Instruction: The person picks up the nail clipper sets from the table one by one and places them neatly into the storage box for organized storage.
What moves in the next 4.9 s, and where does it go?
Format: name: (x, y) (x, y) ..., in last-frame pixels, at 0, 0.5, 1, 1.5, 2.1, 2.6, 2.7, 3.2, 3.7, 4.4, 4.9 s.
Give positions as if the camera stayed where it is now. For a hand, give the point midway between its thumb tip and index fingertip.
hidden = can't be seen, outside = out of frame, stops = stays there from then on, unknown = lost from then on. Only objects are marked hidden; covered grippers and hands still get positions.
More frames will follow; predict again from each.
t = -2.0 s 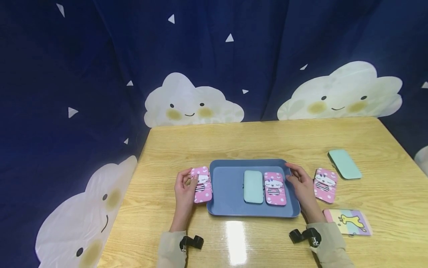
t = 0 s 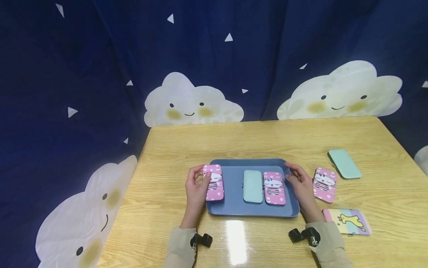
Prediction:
pink cat-print nail clipper case: (213, 182) (216, 183) (217, 184) (220, 186) (223, 190) (226, 191) (228, 191) (231, 191) (231, 189) (234, 187) (237, 189)
left hand: (209, 170) (212, 170) (215, 171) (220, 173) (223, 177) (226, 182) (227, 183) (232, 186) (238, 189) (242, 189) (243, 191)

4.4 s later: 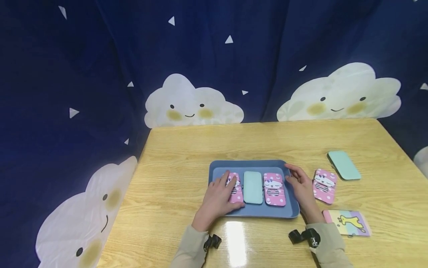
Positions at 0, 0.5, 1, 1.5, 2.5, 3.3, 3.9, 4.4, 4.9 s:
left hand: (242, 190) (243, 192) (241, 189) (243, 190) (245, 191) (245, 191) (242, 188) (228, 177) (217, 171)

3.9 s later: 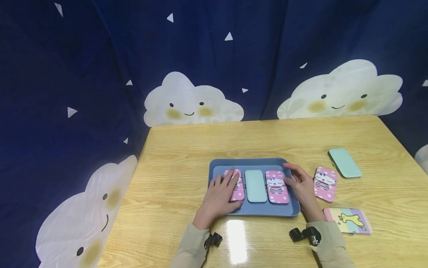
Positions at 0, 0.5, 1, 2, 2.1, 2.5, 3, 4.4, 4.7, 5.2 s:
left hand: (243, 187) (228, 176) (217, 170) (213, 168) stops
right hand: (286, 171) (287, 170) (287, 169) (288, 168) (289, 167) (307, 169) (318, 175) (333, 207) (334, 206) (338, 206)

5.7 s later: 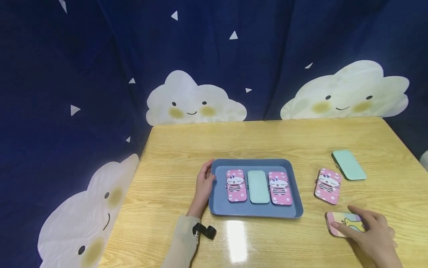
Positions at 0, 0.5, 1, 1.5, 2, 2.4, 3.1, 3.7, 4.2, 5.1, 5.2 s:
pastel giraffe-print nail clipper case: (348, 225) (347, 236) (348, 238) (348, 239) (351, 239) (362, 234) (354, 215) (332, 206) (323, 203) (313, 198) (309, 197)
right hand: (345, 213) (345, 223) (344, 228) (343, 227) (348, 222) (362, 219) (365, 203) (341, 195) (332, 193) (322, 187) (318, 187)

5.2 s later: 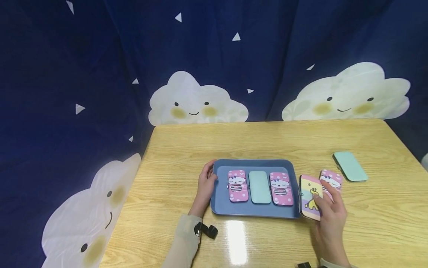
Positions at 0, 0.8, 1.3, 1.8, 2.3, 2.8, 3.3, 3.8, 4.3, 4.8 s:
pastel giraffe-print nail clipper case: (311, 197) (299, 196) (289, 193) (285, 190) (281, 189) (275, 187) (261, 184) (253, 182) (244, 183) (240, 183)
left hand: (218, 168) (218, 168) (218, 168) (218, 168) (218, 168) (221, 171) (225, 175) (226, 175) (227, 178) (227, 181)
right hand: (319, 187) (307, 184) (297, 182) (293, 180) (288, 179) (282, 177) (268, 173) (259, 174) (248, 177) (244, 179)

